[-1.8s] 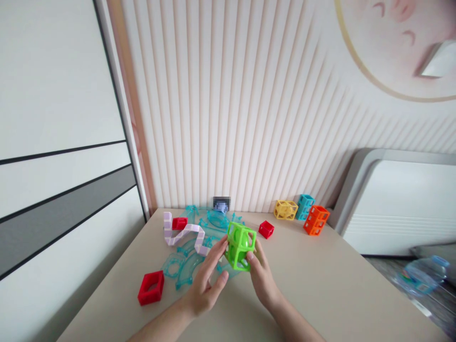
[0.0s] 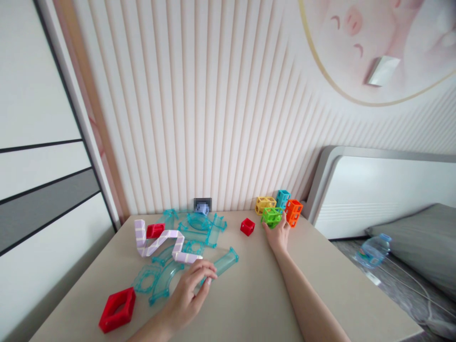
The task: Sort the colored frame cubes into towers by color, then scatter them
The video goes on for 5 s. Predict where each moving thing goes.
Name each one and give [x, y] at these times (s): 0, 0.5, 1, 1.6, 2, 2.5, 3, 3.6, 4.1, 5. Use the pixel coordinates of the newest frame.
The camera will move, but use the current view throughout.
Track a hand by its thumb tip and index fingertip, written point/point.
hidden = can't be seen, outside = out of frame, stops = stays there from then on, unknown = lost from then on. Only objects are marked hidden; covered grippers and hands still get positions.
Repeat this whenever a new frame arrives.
red frame cube: [247, 226] [247, 226] [247, 226] [247, 226] [247, 226] [247, 226] [247, 226] [246, 227] [241, 230] [222, 249]
left hand: [210, 278]/[216, 281] [211, 280]/[216, 284] [212, 280]/[218, 282] [211, 280]/[217, 283] [212, 282]/[218, 285] [212, 284]/[219, 288] [208, 281]/[219, 284] [208, 289]/[220, 294] [209, 285]/[223, 275] [176, 277]/[185, 259]
right hand: [264, 221]/[283, 212] [286, 223]/[306, 218] [287, 221]/[293, 222] [287, 221]/[295, 221] [288, 223]/[290, 216] [268, 224]/[269, 211] [268, 225]/[267, 213] [248, 231]/[247, 223] [243, 233]/[243, 227] [228, 259]/[223, 257]

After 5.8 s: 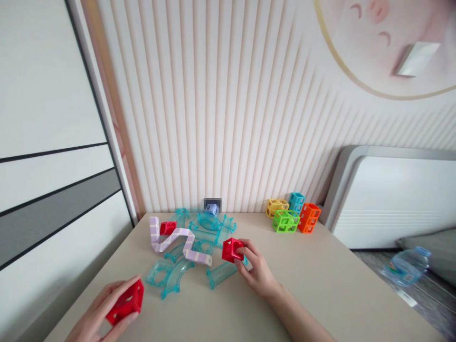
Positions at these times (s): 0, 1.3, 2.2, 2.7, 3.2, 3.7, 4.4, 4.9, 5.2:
red frame cube: [233, 250] [235, 248] [232, 250] [233, 251] [244, 243] [242, 248] [241, 248] [241, 249] [244, 246]
red frame cube: [126, 302] [220, 267] [216, 258] [217, 258] [232, 253] [230, 259] stops
red frame cube: [168, 228] [168, 228] [168, 228] [168, 228] [168, 228] [174, 225] [179, 213] [181, 218] [191, 238]
left hand: [132, 307]/[136, 282] [220, 265]/[217, 244] [211, 263]/[214, 244] [212, 264]/[218, 248] [171, 223]/[174, 221] [173, 222]/[173, 225] [174, 214]/[177, 207] [175, 215]/[177, 210] [184, 230]/[188, 225]
right hand: [238, 259]/[233, 256] [241, 251]/[236, 249] [234, 261]/[227, 247] [233, 257]/[224, 255] [247, 244]/[241, 244] [242, 252]/[237, 251] [243, 253]/[237, 251] [242, 255]/[237, 253] [243, 249]/[238, 247]

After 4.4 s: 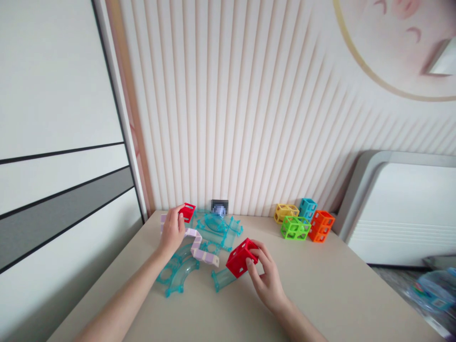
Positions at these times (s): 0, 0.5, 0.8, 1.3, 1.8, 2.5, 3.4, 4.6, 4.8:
red frame cube: [248, 253] [248, 253] [250, 250] [252, 246] [251, 247] [250, 247] [241, 252] [228, 243] [221, 242]
red frame cube: [236, 263] [236, 263] [237, 261] [239, 255] [238, 258] [238, 257] [229, 266] [219, 259] [218, 262]
red frame cube: [187, 213] [189, 218] [197, 238] [213, 277] [216, 273] [215, 263] [216, 279] [211, 271] [215, 276]
left hand: [182, 214]/[185, 207] [183, 215]/[185, 210] [192, 230]/[195, 225] [220, 282]/[220, 264] [224, 277]/[217, 249] [221, 269]/[220, 248] [228, 281]/[227, 256] [224, 273]/[216, 252] [224, 272]/[215, 254]
right hand: [250, 257]/[244, 255] [248, 259]/[243, 257] [250, 254]/[245, 251] [257, 245]/[251, 242] [256, 246]/[250, 243] [256, 246]/[251, 243] [250, 255]/[245, 249] [238, 279]/[246, 241] [222, 297]/[225, 255]

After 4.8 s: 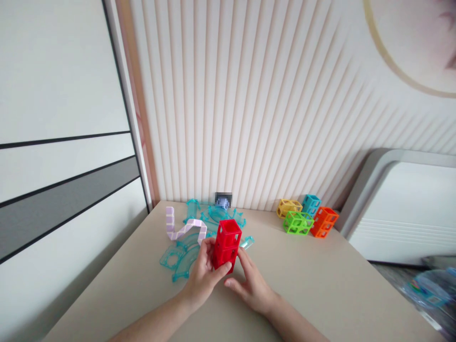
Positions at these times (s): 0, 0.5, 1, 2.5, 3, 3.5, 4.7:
red frame cube: [229, 233] [225, 236] [274, 225] [350, 238] stops
red frame cube: [226, 251] [227, 250] [266, 231] [343, 248] stops
red frame cube: [223, 264] [228, 260] [258, 236] [336, 254] stops
periwinkle blue frame cube: [223, 202] [223, 202] [223, 202] [223, 202] [222, 203] [228, 204] [303, 259]
left hand: [229, 261]/[220, 244] [230, 262]/[222, 243] [226, 262]/[228, 247] [228, 282]/[238, 287] [227, 281]/[234, 282] [226, 269]/[234, 258] [226, 272]/[233, 252]
right hand: [226, 283]/[229, 245] [226, 273]/[228, 243] [262, 244]/[267, 234] [232, 209]/[231, 201] [223, 205]/[225, 201] [231, 208]/[237, 209] [301, 264]/[300, 260]

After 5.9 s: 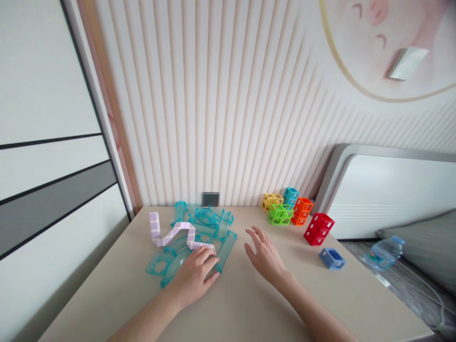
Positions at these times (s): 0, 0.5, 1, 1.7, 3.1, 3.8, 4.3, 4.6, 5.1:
clear teal straight track: [219, 222] [219, 222] [219, 222] [224, 219] [233, 210] [221, 238] [221, 245] [219, 250] [215, 241]
left hand: [214, 271]/[221, 263] [214, 272]/[219, 266] [214, 275]/[216, 268] [206, 267]/[216, 262] [207, 267]/[217, 262] [202, 249]/[203, 229] [198, 251]/[208, 234] [204, 256]/[210, 244] [203, 251]/[201, 261]
right hand: [248, 243]/[245, 230] [225, 243]/[224, 236] [231, 234]/[227, 231] [231, 236]/[225, 230] [243, 225]/[237, 218] [244, 244]/[232, 238] [240, 248]/[227, 246] [239, 245]/[232, 237] [232, 266]/[226, 250]

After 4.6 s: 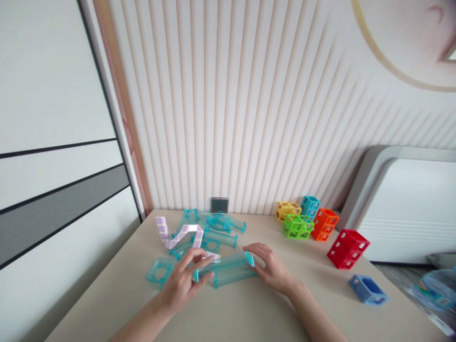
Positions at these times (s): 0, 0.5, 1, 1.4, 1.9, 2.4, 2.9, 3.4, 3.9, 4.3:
clear teal straight track: [234, 276] [234, 276] [234, 276] [234, 276] [234, 276] [224, 277] stops
clear teal straight track: [224, 267] [219, 257] [224, 265] [230, 262] [230, 268] [229, 271] stops
left hand: [208, 271]/[214, 258] [207, 265]/[205, 276] [215, 270]/[206, 288] [210, 268]/[206, 242] [212, 293]/[215, 257] [212, 293]/[215, 266] [211, 291]/[212, 268] [209, 290]/[212, 268] [209, 291]/[213, 269] [210, 295]/[213, 271]
right hand: [248, 260]/[240, 250] [239, 284]/[233, 264] [241, 269]/[235, 248] [246, 269]/[239, 256] [244, 270]/[238, 259] [242, 278]/[236, 264] [243, 288]/[237, 256] [245, 286]/[242, 264] [248, 248]/[240, 237] [240, 256]/[233, 241]

